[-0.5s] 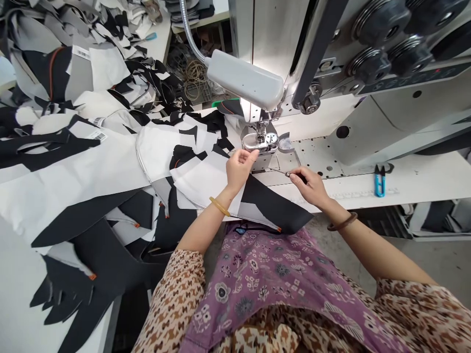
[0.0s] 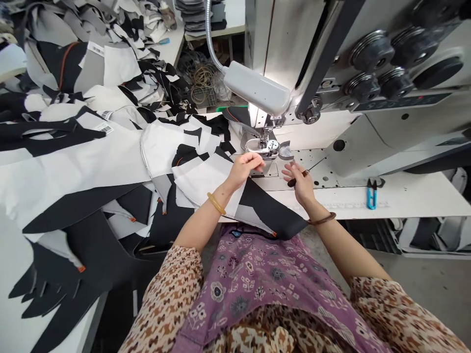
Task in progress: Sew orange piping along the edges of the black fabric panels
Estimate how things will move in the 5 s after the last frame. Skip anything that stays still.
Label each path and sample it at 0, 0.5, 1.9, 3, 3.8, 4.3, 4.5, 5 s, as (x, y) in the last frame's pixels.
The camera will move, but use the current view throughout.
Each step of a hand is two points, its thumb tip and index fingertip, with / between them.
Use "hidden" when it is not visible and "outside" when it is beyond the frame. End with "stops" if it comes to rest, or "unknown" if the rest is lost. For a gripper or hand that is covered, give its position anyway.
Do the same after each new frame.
dark-handled awl: (302, 175) (306, 171) (381, 194) (288, 182) (286, 176) (294, 177) (297, 174) (274, 180)
left hand: (260, 160)/(260, 166) (233, 171)/(233, 177) (259, 176)/(255, 177) (252, 155)/(253, 162) stops
right hand: (293, 165)/(291, 164) (287, 169)/(286, 172) (365, 192)/(370, 194) (285, 167)/(280, 175) (275, 163)/(275, 165) (278, 160)/(280, 161) (280, 159)/(281, 158) (269, 161)/(269, 164)

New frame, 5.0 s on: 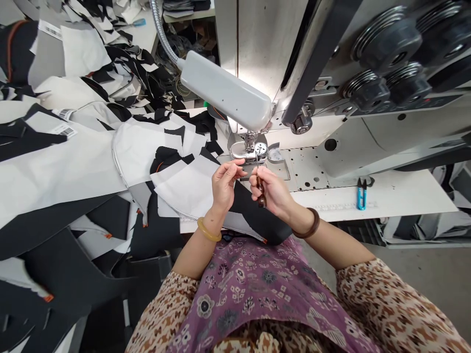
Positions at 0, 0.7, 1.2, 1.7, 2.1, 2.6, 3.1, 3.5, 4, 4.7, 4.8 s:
dark-handled awl: (261, 190) (265, 161) (270, 160) (267, 159) (268, 157) (285, 185) (329, 185) (359, 185) (391, 185) (396, 186) (397, 186)
black and white fabric panel with orange piping: (210, 196) (210, 196) (210, 196) (210, 196) (210, 196) (210, 196) (210, 196) (210, 196) (210, 196) (223, 206) (225, 210)
left hand: (236, 164)/(239, 171) (244, 161)/(246, 167) (233, 173)/(232, 183) (238, 188)/(233, 201) (245, 194)/(239, 205) (233, 194)/(232, 203) (190, 160)/(190, 165) (202, 150)/(200, 145) (187, 195)/(186, 192) (181, 204)/(171, 199) (188, 211)/(180, 203)
right hand: (255, 169)/(255, 172) (262, 157)/(259, 155) (272, 161)/(273, 162) (269, 160)/(262, 146) (269, 159)/(262, 145) (282, 170)/(285, 156) unknown

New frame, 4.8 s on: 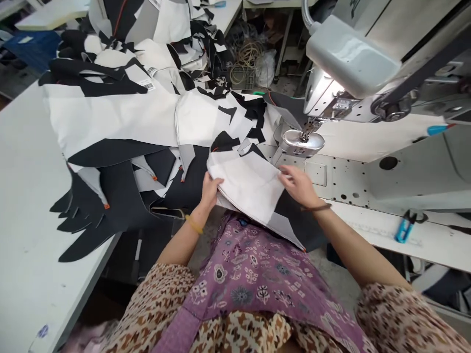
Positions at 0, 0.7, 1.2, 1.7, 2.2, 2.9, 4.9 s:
dark-handled awl: (464, 227) outside stops
black and white fabric panel with orange piping: (254, 191) (274, 207) (275, 203) (281, 211) (285, 206) (288, 186) (318, 187)
left hand: (223, 179)/(218, 170) (259, 172)/(249, 176) (260, 172)/(257, 175) (268, 167)/(270, 167) (279, 155)/(280, 163) (289, 134)/(293, 124) (291, 153)/(306, 144)
right hand: (280, 177)/(277, 169) (260, 181)/(263, 171) (301, 151)/(301, 157) (295, 176)/(294, 173) (279, 171)/(283, 172) (295, 145)/(302, 159) unknown

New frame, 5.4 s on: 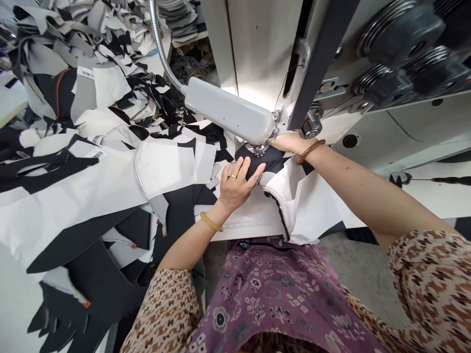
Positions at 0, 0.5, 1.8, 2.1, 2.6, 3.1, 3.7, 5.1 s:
black and white fabric panel with orange piping: (298, 194) (298, 195) (300, 196) (295, 192) (341, 186) (332, 167) (316, 185) (301, 183)
left hand: (252, 176)/(263, 165) (253, 171)/(261, 159) (257, 174)/(261, 159) (260, 175)/(264, 165) (258, 175)/(262, 180) (259, 175)/(261, 179) (266, 164)/(262, 170) (258, 166)/(262, 163)

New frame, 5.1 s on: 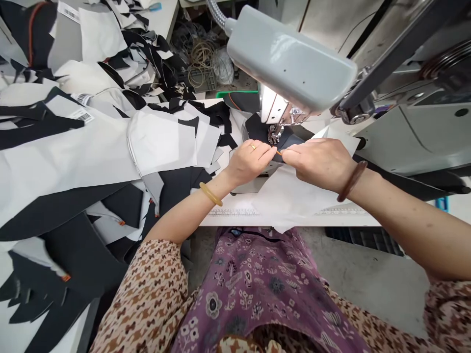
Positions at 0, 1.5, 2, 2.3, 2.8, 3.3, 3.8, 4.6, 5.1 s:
black and white fabric panel with orange piping: (313, 176) (323, 181) (321, 189) (322, 191) (336, 180) (324, 163) (335, 160) (328, 164) (333, 161)
left hand: (270, 154)/(273, 152) (267, 161)/(275, 159) (264, 154)/(267, 153) (273, 160)/(264, 165) (279, 158)/(276, 155) (272, 158)/(275, 155) (271, 161)/(276, 158) (273, 154)/(271, 153) (270, 159)/(277, 156)
right hand: (300, 158)/(293, 165) (277, 168)/(277, 171) (280, 164)/(276, 171) (291, 184)/(302, 172) (306, 177)/(302, 183) (292, 167)/(291, 176) (292, 174)/(294, 183) (291, 158)/(288, 166) (287, 166)/(287, 175)

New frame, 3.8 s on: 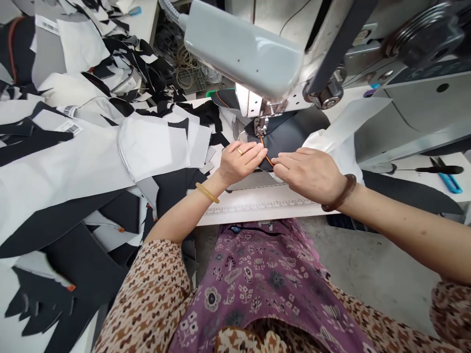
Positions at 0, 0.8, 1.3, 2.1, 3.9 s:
black and white fabric panel with orange piping: (320, 147) (314, 152) (319, 149) (317, 159) hidden
right hand: (280, 166)/(284, 174) (277, 150)/(276, 158) (275, 158)/(276, 167) (283, 179)/(276, 171) unknown

